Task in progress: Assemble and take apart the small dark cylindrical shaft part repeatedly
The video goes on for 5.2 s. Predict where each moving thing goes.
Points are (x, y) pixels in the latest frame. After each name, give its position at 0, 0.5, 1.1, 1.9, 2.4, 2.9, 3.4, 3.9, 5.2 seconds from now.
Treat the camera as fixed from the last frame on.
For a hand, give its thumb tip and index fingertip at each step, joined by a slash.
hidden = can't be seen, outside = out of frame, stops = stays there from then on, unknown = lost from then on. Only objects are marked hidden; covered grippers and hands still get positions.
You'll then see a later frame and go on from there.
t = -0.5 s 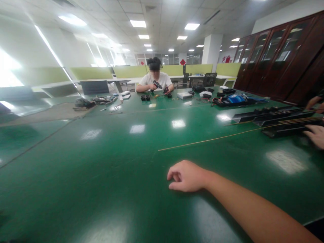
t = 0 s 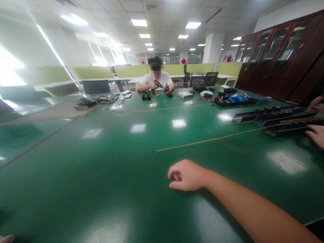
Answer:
dark cylindrical shaft part with gray collar: hidden (107, 178) (167, 172) (166, 171) (166, 170) (163, 160) (166, 167) (167, 168) (168, 170)
right hand: (172, 188)/(170, 182) (171, 188)/(170, 182) (172, 185)/(175, 182) (173, 187)/(175, 182) (173, 187)/(175, 182) (175, 173)/(175, 172) (177, 172)/(172, 164) (176, 172)/(170, 166) (175, 174)/(172, 172)

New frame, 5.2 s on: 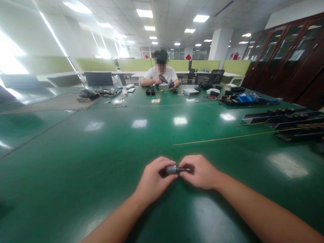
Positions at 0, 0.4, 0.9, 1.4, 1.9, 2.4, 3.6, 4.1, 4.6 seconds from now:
dark cylindrical shaft part with gray collar: (175, 170) (175, 170) (175, 170) (173, 168) (171, 166) (169, 164) hidden hidden hidden
small thin metal piece: hidden hidden hidden hidden hidden hidden (181, 165) (180, 168) (178, 172)
left hand: (176, 175)/(177, 168) (176, 174)/(177, 167) (175, 173)/(176, 166) (173, 171)/(174, 163) (171, 170)/(173, 162) (169, 169)/(170, 161) unknown
right hand: (183, 175)/(180, 173) (183, 174)/(181, 172) (182, 174)/(182, 172) (182, 172)/(183, 170) (183, 169)/(184, 168) (183, 168)/(184, 167) (182, 169)/(183, 167) (182, 171)/(183, 170) (179, 176)/(180, 174)

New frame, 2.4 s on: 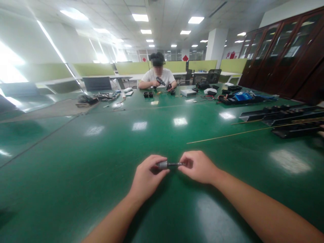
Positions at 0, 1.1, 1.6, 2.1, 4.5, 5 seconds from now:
small thin metal piece: hidden (179, 165) (178, 168) (176, 172) hidden hidden
right hand: (181, 168)/(182, 167) (180, 169)/(181, 167) (180, 171)/(181, 170) (177, 176)/(178, 174) (177, 189)/(175, 183) (177, 189)/(175, 183)

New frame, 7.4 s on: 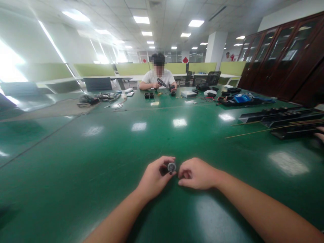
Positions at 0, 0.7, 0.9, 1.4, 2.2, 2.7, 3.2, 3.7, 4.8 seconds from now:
right hand: (181, 185)/(181, 181) (189, 165)/(180, 161) (187, 168)/(179, 163) (182, 171)/(178, 167) (182, 173)/(180, 171) (182, 172)/(181, 171) stops

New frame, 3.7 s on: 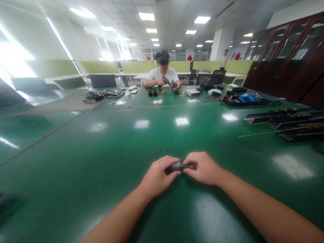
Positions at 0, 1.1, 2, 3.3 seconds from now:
left hand: (179, 172)/(182, 164) (177, 171)/(180, 164) (177, 170)/(179, 162) (173, 168)/(176, 160)

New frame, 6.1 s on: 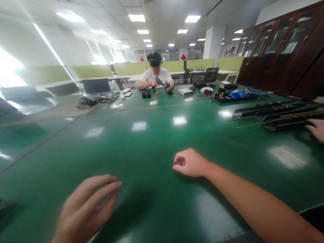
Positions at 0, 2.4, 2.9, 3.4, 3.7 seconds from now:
dark cylindrical shaft part with gray collar: hidden hidden hidden (136, 164) (170, 166)
right hand: (175, 167)/(175, 166) (174, 181)/(173, 178) (174, 181)/(173, 178) (173, 175)/(174, 172) (177, 163)/(176, 162)

